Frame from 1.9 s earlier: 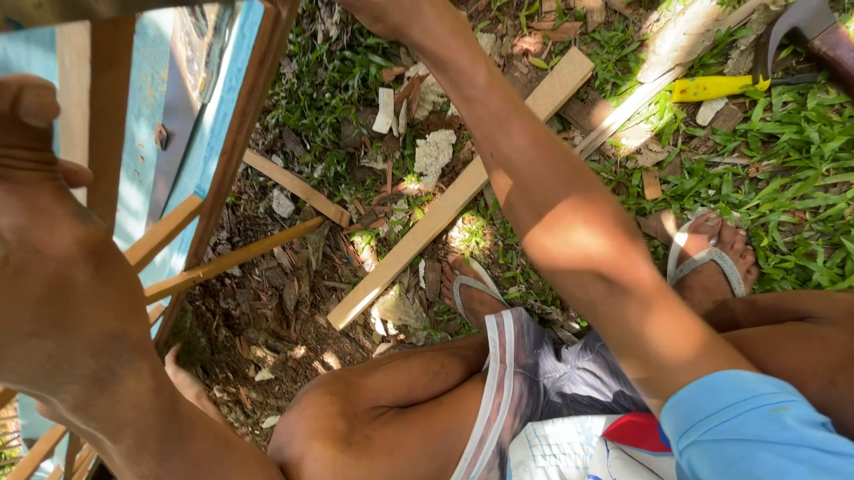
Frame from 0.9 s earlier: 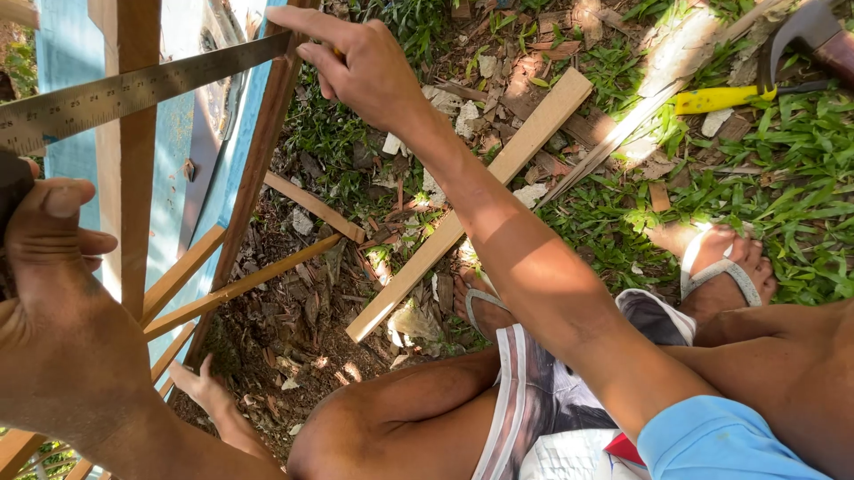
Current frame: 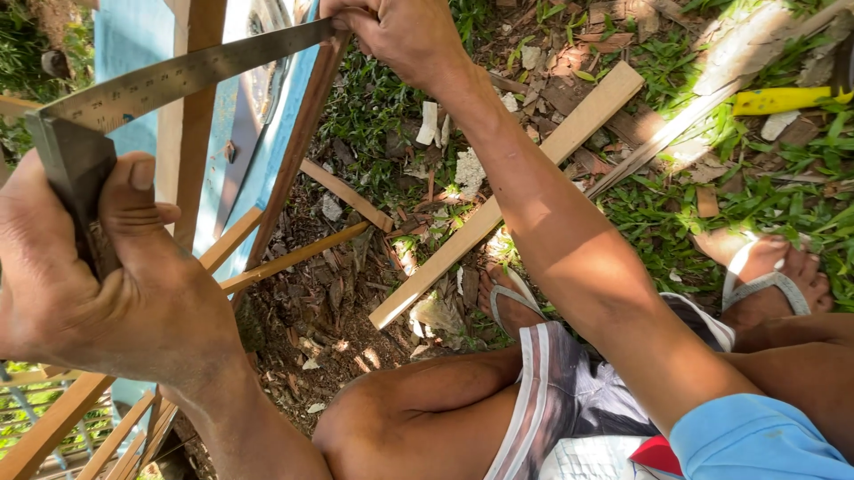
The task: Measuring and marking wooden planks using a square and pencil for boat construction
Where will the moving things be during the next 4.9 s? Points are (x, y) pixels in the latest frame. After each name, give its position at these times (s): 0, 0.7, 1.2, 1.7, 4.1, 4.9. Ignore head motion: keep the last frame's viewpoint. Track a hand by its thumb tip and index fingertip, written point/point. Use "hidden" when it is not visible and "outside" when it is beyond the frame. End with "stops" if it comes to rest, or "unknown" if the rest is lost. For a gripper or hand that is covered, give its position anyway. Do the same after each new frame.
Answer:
metal try square: (157, 84) (161, 73) (172, 61) (269, 129) (152, 61) (176, 66)
left hand: (110, 134)/(89, 149) (112, 112)/(74, 127) (127, 112)/(64, 105) (224, 210)/(221, 199) (112, 118)/(59, 105) (107, 109)/(53, 103)
right hand: (332, 11)/(319, 16) (334, 4)/(323, 3) outside/(319, 1) (425, 15)/(409, 21) unknown

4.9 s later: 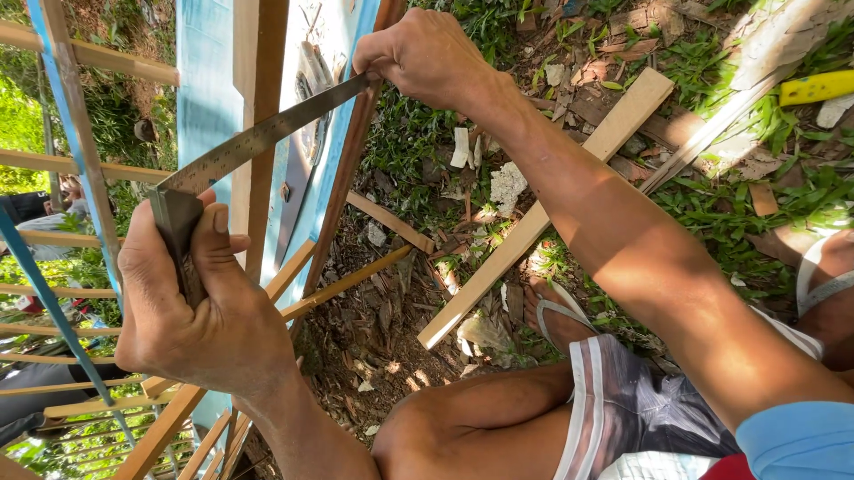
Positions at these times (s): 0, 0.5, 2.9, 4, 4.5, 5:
metal try square: (244, 145) (238, 147) (523, 174) (574, 168) (574, 167) (578, 172)
left hand: (199, 196)/(163, 197) (191, 196)/(157, 197) (486, 226)/(479, 229) (546, 222)/(545, 228) (547, 217)/(544, 230) (554, 222)/(555, 232)
right hand: (363, 59)/(356, 67) (361, 60)/(355, 72) (621, 74)/(615, 90) (667, 76)/(662, 73) (657, 68)/(665, 72) (670, 71)/(675, 76)

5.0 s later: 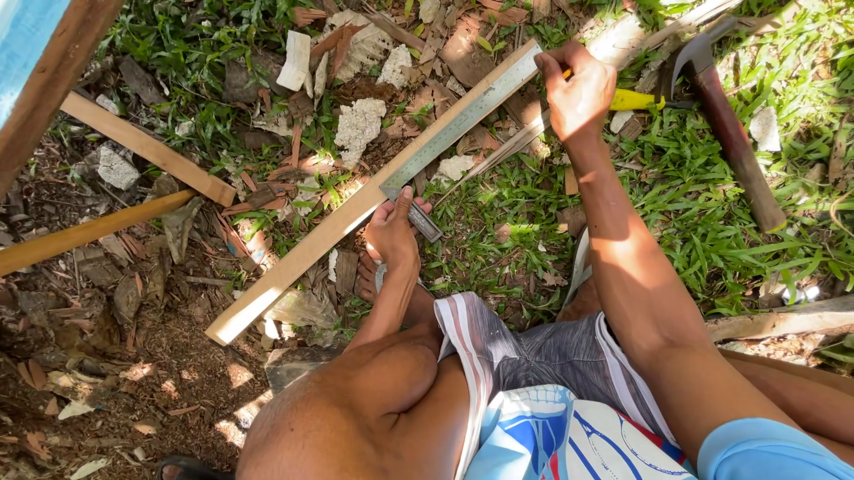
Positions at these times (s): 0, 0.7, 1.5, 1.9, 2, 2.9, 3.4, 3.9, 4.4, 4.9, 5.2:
metal try square: (443, 136) (448, 139) (427, 176) (431, 180) (433, 181) (414, 157) (417, 164) (432, 178) (426, 153) (410, 138) (412, 131)
short yellow pencil: (567, 75) (574, 74) hidden hidden hidden (427, 151) (442, 148) (458, 144) (445, 149) hidden hidden
left hand: (409, 188)/(406, 199) (412, 190)/(413, 194) (379, 141)/(381, 135) (385, 142)/(381, 139) (387, 144)/(380, 136) (388, 139)/(377, 124) (388, 138)/(377, 124) (383, 135)/(376, 124) (388, 127)/(386, 119) stops
right hand: (543, 53)/(545, 60) (548, 56)/(547, 66) (522, 86)/(526, 110) (490, 133)/(477, 141) (492, 145)/(464, 161) (425, 152)/(428, 146) (435, 158)/(437, 161) (452, 160)/(453, 160) (444, 151)/(444, 149) (425, 141)/(426, 149) (419, 140)/(433, 153)

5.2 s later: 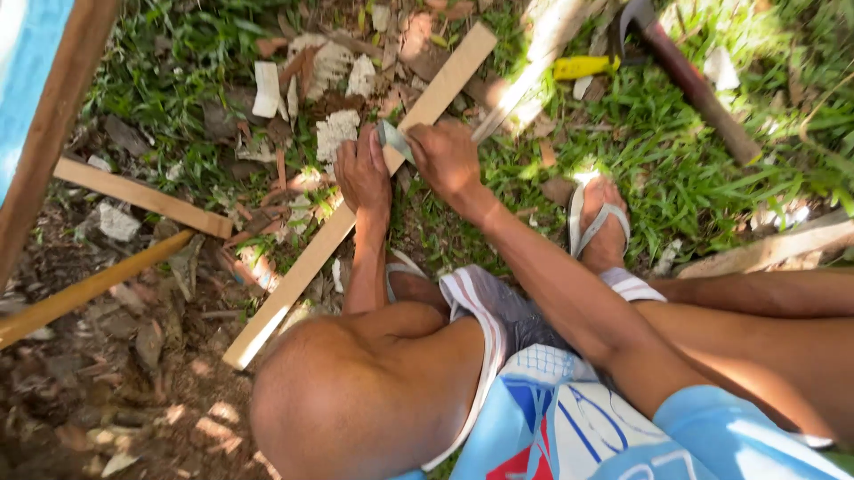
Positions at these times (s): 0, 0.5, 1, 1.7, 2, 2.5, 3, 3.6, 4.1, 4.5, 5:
metal try square: (398, 141) (396, 173) (386, 104) (498, 92) (558, 86) (472, 189) (484, 227) (531, 180) outside outside (649, 141)
curved light wooden plank: (363, 192) (363, 192) (363, 192) (362, 262) (390, 155) (430, 129) (456, 129) (458, 144) (489, 114) (560, 121) (587, 111)
short yellow pencil: hidden hidden hidden hidden (509, 105) hidden hidden hidden outside (796, 9) (673, 138)
left hand: (376, 141)/(370, 131) (351, 144)/(352, 135) (30, 413)/outside outside outside outside (268, 351)/(230, 325) (452, 227)/(450, 218) (483, 186)/(452, 148) (564, 156)/(566, 110) (575, 124)/(557, 96)
right hand: (406, 148)/(422, 159) (416, 165)/(415, 159) (415, 135)/(414, 143) (446, 126)/(456, 141) (525, 81)/(525, 104) (441, 156)/(435, 138) (467, 134)/(463, 141) (515, 100)/(507, 116) outside outside (679, 146)/(669, 158)

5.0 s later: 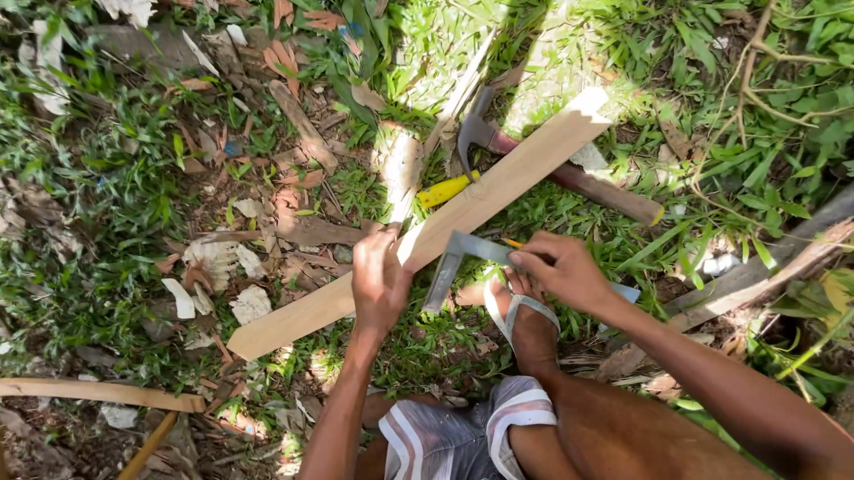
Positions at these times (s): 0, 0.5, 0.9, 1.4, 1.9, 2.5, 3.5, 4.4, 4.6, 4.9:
metal try square: (494, 252) (477, 212) (477, 213) (477, 211) (482, 214) (468, 207) (470, 211) (464, 208) (459, 207) (469, 212)
curved light wooden plank: (424, 243) (391, 255) stops
short yellow pencil: (515, 244) (525, 197) (543, 195) (541, 203) (522, 197) (499, 207) (505, 192) (482, 206) (470, 201) (505, 213)
left hand: (415, 260)/(395, 232) (450, 219)/(424, 196) (447, 218)/(430, 191) (441, 210)/(427, 182) stops
right hand: (520, 253)/(517, 263) (509, 222)/(510, 203) (533, 207)/(533, 201) (536, 178)/(561, 196) (532, 193)/(530, 187) (495, 209)/(490, 198) (514, 197)/(505, 185) (485, 212)/(477, 204) (477, 207)/(471, 204) (511, 215)/(505, 213)

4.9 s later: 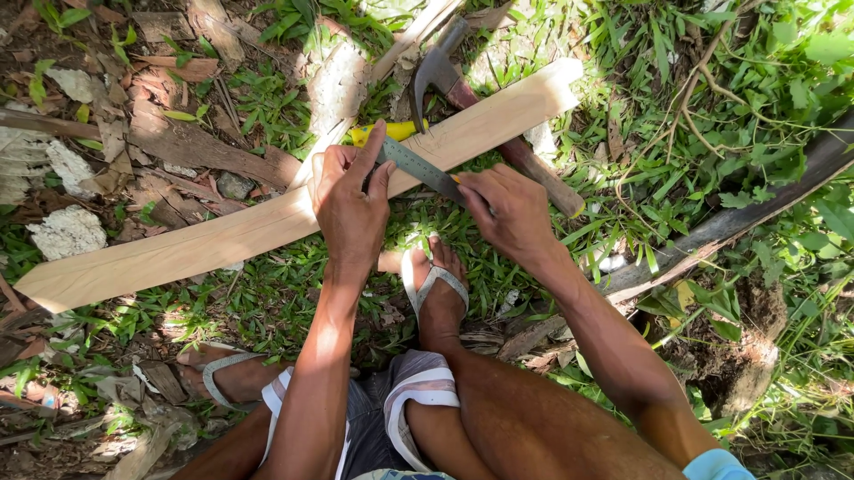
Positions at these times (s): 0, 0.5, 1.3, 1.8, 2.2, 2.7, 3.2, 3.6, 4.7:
metal try square: (422, 169) (412, 164) (446, 148) (452, 141) (454, 140) (454, 137) (451, 142) (436, 149) (437, 153)
short yellow pencil: (458, 180) (427, 159) (509, 155) (516, 152) (524, 153) (525, 151) (521, 153) (502, 161) (503, 163)
left hand: (387, 160)/(380, 120) (387, 160)/(380, 121) (398, 134)/(389, 87) (412, 130)/(405, 107) (414, 128)/(406, 98) (415, 123)/(406, 95) (411, 128)/(407, 109) (398, 135)/(392, 120) (413, 139)/(401, 131)
right hand: (464, 184)/(458, 180) (440, 172)/(435, 168) (489, 185)/(499, 173) (491, 177)/(504, 164) (499, 176)/(513, 158) (500, 174)/(512, 159) (493, 178)/(508, 165) (476, 187)/(489, 176) (478, 185)/(490, 175)

